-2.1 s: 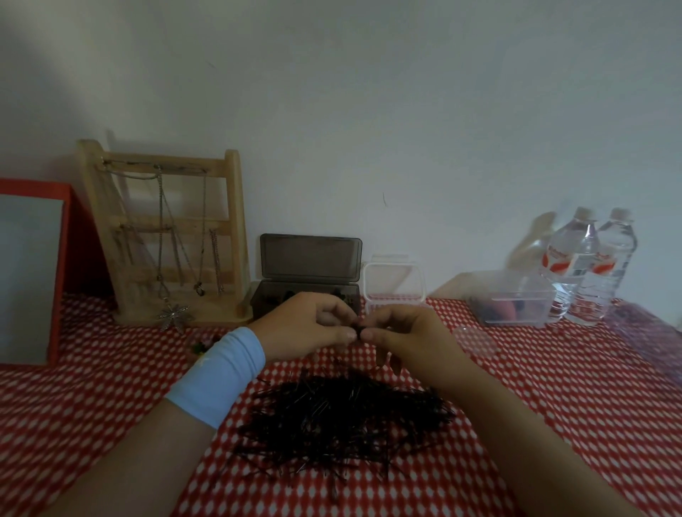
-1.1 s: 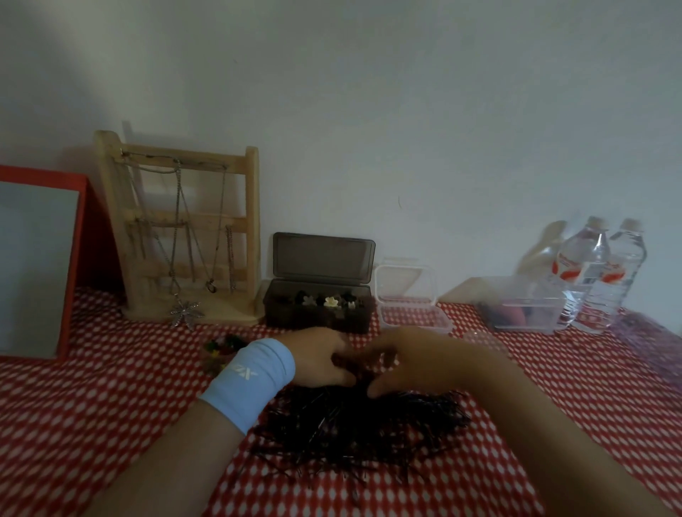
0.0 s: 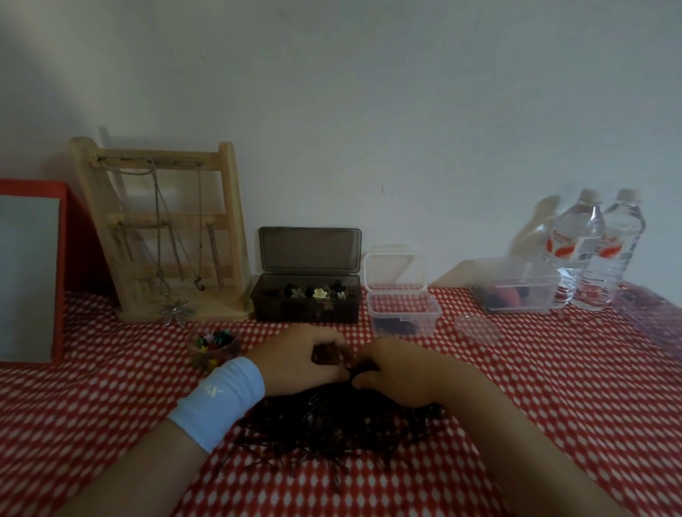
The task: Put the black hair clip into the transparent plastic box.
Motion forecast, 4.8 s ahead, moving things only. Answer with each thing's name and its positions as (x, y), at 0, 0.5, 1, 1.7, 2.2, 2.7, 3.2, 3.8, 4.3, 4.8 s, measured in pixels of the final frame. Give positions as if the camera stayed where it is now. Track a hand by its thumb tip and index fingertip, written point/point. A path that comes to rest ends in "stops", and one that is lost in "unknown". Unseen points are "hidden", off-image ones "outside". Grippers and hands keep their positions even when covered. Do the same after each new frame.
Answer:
bunch of black bobby pins: (361, 370) (381, 341) (376, 348) (367, 346) (365, 345) (359, 357) (380, 313) (381, 264) (381, 272) (394, 286)
left hand: (349, 371)/(358, 353) (345, 327)/(349, 328) (340, 311)/(348, 302) (346, 299)/(361, 296) (344, 304)/(364, 294) (387, 294)/(401, 287) (352, 272)/(378, 276) (334, 263)/(366, 279) (356, 284)/(376, 296) (369, 276)/(385, 287)
right hand: (350, 377)/(353, 375) (373, 327)/(354, 333) (357, 336)/(353, 349) (370, 298)/(343, 345) (349, 350)/(341, 341) (338, 359)/(334, 372) (359, 305)/(353, 309) (365, 248)/(365, 251) (370, 261)/(360, 264) (387, 293)/(381, 285)

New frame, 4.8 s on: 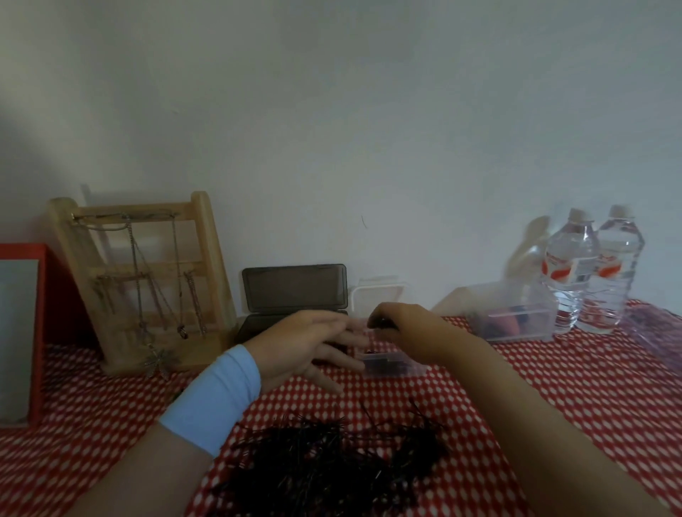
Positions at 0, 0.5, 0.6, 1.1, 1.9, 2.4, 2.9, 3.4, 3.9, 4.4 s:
bunch of black bobby pins: (382, 323) (381, 345) (377, 350) (378, 357) hidden hidden hidden hidden hidden hidden
bunch of black bobby pins: hidden hidden hidden hidden hidden hidden hidden hidden (373, 432) (377, 395)
pile of black bobby pins: (325, 466) (325, 466) (325, 466) (325, 466) (350, 469) (343, 465) (341, 468) (318, 479) (308, 479) (300, 479)
left hand: (347, 320)/(365, 329) (371, 331)/(377, 314) (360, 324)/(366, 300) (360, 341)/(365, 336) (397, 506)/(381, 431) (382, 484)/(365, 448) (375, 464)/(352, 451) (363, 463)/(338, 448) (360, 449)/(345, 431) (358, 383)/(362, 377)
right hand: (374, 331)/(368, 322) (374, 336)/(370, 333) (375, 342)/(370, 332) (388, 340)/(379, 340) (421, 476)/(376, 415) (403, 476)/(368, 428) (395, 496)/(381, 432) (359, 459)/(367, 443) (366, 452)/(353, 425) (377, 396)/(365, 392)

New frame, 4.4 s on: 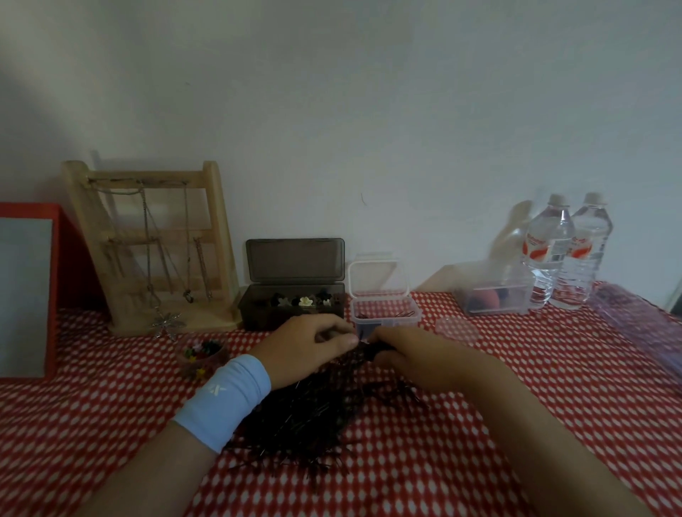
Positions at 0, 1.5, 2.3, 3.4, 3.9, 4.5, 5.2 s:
bunch of black bobby pins: (372, 351) (374, 334) (374, 338) (380, 340) (375, 344) (376, 367) (371, 304)
left hand: (357, 337)/(360, 334) (354, 332)/(356, 342) (342, 317)/(350, 329) (341, 308)/(350, 322) (339, 307)/(354, 301) (371, 335)/(388, 309) (334, 298)/(374, 324)
right hand: (373, 351)/(361, 349) (366, 329)/(366, 346) (361, 333)/(360, 343) (367, 320)/(356, 339) (360, 327)/(358, 345) (351, 341)/(341, 351) (365, 289)/(355, 303)

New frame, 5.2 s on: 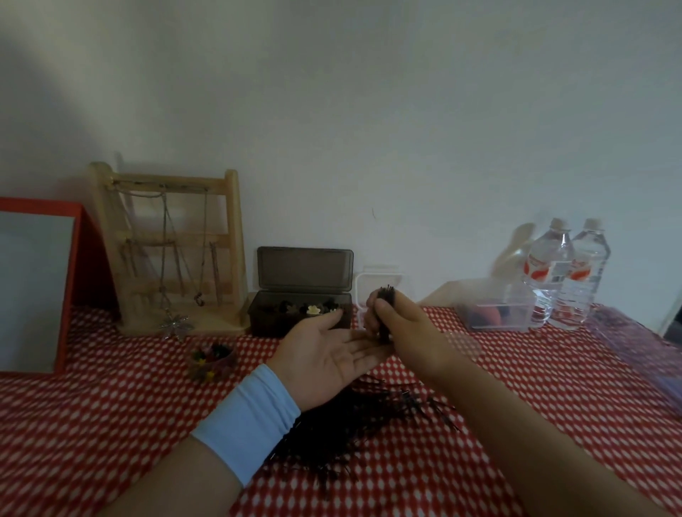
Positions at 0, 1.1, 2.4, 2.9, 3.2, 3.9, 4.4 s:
bunch of black bobby pins: (385, 314) (390, 328) hidden hidden hidden hidden hidden
pile of black bobby pins: (330, 423) (330, 423) (330, 423) (330, 423) (316, 426) stops
left hand: (348, 308)/(385, 334) (398, 335)/(389, 332) (343, 353)/(362, 341) (327, 358)/(340, 357) (376, 392)/(371, 371) (364, 420)/(363, 381) (359, 416)/(355, 384)
right hand: (377, 300)/(368, 313) (410, 319)/(402, 319) (407, 374)/(391, 362) (393, 377)/(376, 372) (385, 397)/(364, 388) (387, 403)/(361, 374) (367, 425)/(351, 391)

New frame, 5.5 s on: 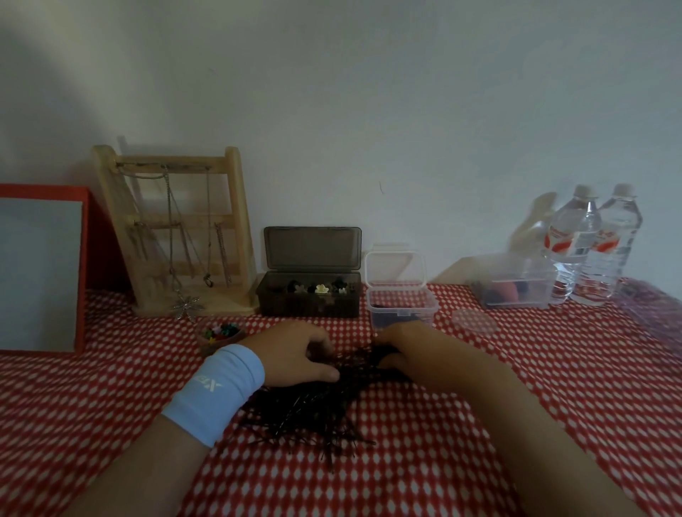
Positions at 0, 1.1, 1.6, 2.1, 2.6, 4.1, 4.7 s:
bunch of black bobby pins: (382, 355) (383, 334) (391, 327) (391, 331) (379, 335) (382, 344) (413, 299)
left hand: (342, 372)/(338, 352) (344, 341)/(340, 356) (348, 361)/(344, 371) (366, 328)/(374, 327) (359, 301)/(372, 283) (369, 321)/(387, 296) (372, 319)/(386, 319)
right hand: (380, 358)/(370, 353) (379, 340)/(382, 357) (370, 312)/(389, 340) (374, 307)/(382, 337) (365, 326)/(367, 338) (365, 340)/(360, 345) (399, 290)/(400, 286)

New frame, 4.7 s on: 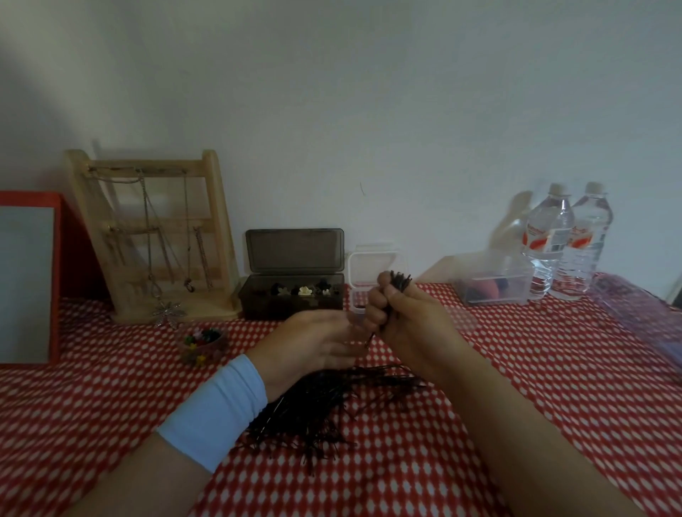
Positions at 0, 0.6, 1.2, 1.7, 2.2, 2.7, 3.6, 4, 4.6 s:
bunch of black bobby pins: (392, 298) (390, 298) (371, 313) (382, 290) (377, 307) (377, 307) hidden hidden hidden
pile of black bobby pins: (303, 405) (303, 405) (303, 405) (303, 405) (303, 405) (303, 405) (314, 409) (315, 410) (307, 404)
left hand: (352, 320)/(366, 319) (352, 325)/(367, 331) (337, 273)/(350, 258) (361, 252)/(367, 233) (356, 278)/(367, 268) (379, 319)/(380, 307) (363, 416)/(364, 354) (357, 408)/(358, 352) (337, 389)/(326, 375)
right hand: (379, 290)/(380, 286) (377, 285)/(375, 285) (357, 307)/(350, 312) (366, 289)/(358, 295) (382, 291)/(370, 281) (407, 282)/(384, 285) (362, 372)/(349, 359) (374, 389)/(366, 373) (348, 384)/(336, 372)

